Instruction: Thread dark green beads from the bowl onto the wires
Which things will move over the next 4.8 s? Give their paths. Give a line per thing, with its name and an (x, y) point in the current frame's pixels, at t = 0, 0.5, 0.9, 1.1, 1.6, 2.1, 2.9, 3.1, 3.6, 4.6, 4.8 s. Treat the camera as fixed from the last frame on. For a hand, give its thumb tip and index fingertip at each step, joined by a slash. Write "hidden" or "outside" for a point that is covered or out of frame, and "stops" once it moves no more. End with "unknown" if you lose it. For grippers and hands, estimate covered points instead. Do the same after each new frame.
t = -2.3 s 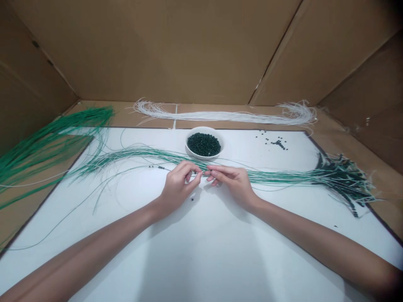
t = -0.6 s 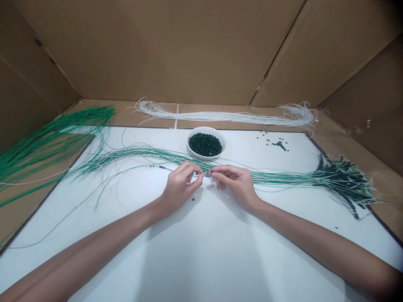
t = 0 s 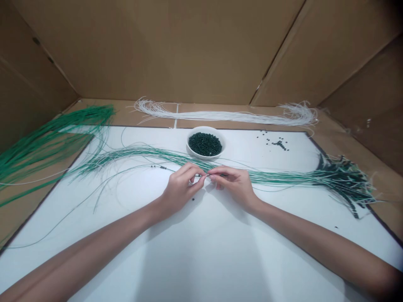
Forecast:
thin green and white wire strand with beads: (162, 167) (163, 167) (163, 167) (163, 167) (162, 167) (138, 165) (154, 170) (158, 170) (161, 170) stops
left hand: (203, 179)/(205, 178) (203, 179)/(206, 179) (203, 179)/(206, 177) (204, 180)/(208, 176) (202, 177)/(204, 175) (176, 147)/(176, 148) (196, 170)/(197, 170) (200, 175)/(202, 176) (201, 179)/(204, 179) (202, 181)/(205, 180) (204, 183)/(207, 182)
right hand: (211, 177)/(209, 174) (212, 178)/(208, 175) (210, 178)/(209, 176) (211, 177)/(208, 177) (212, 176)/(209, 178) (195, 165)/(191, 166) (208, 177)/(206, 177) (215, 178)/(213, 175) stops

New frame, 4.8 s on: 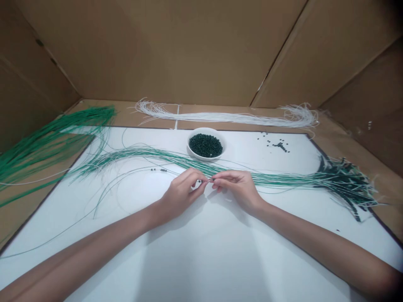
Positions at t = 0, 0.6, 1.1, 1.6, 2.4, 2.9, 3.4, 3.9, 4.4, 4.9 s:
left hand: (204, 185)/(208, 184) (205, 188)/(209, 185) (204, 187)/(208, 186) (204, 187)/(208, 186) (205, 188)/(209, 183) (198, 177)/(200, 175) (199, 175)/(201, 176) (201, 180)/(203, 180) (202, 181)/(204, 181) (203, 183)/(206, 182)
right hand: (215, 182)/(214, 179) (212, 183)/(211, 180) (212, 186)/(210, 182) (212, 186)/(211, 182) (213, 184)/(212, 184) (211, 192)/(211, 186) (203, 195)/(198, 197) (213, 182)/(215, 176) (215, 180)/(215, 178) (214, 181)/(213, 180)

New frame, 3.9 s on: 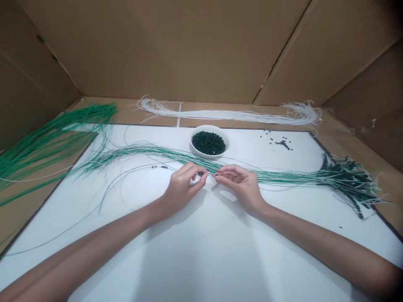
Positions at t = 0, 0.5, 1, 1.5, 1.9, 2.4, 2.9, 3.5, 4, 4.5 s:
pinch of dark green beads: (215, 174) (216, 176) (214, 177) (213, 178) (213, 177) (210, 178) (206, 179) hidden hidden hidden
left hand: (205, 177)/(207, 177) (206, 178)/(208, 178) (207, 180)/(210, 179) (209, 182)/(213, 181) (208, 183)/(213, 181) (209, 182)/(211, 168) (210, 183)/(214, 180) (208, 178)/(209, 173) (212, 181)/(212, 170) (204, 177)/(206, 173)
right hand: (217, 179)/(218, 173) (219, 177)/(218, 175) (218, 178)/(217, 177) (216, 181)/(216, 178) (216, 180)/(216, 178) (214, 181)/(212, 179) (215, 181)/(209, 181) (226, 173)/(219, 175) (223, 173)/(218, 174) (231, 168)/(226, 174)

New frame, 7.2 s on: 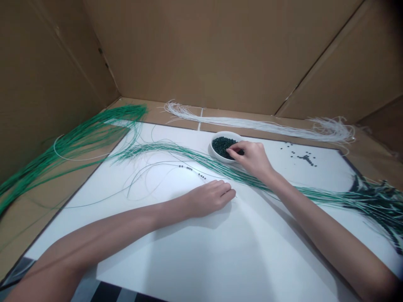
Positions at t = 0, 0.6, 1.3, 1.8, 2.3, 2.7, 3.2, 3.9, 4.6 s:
pinch of dark green beads: (202, 177) (201, 174) hidden hidden hidden (196, 172) stops
left hand: (227, 196)/(228, 197) (225, 191)/(226, 194) (224, 184)/(227, 184) (224, 183)/(227, 184) (224, 183)/(227, 184) (224, 187)/(226, 188) (224, 186)/(228, 185) stops
right hand: (230, 150)/(228, 153) (230, 150)/(228, 151) (237, 181)/(231, 181) (236, 181)/(234, 181) (235, 183)/(234, 182) (236, 187)/(231, 185) (236, 185)/(230, 187) stops

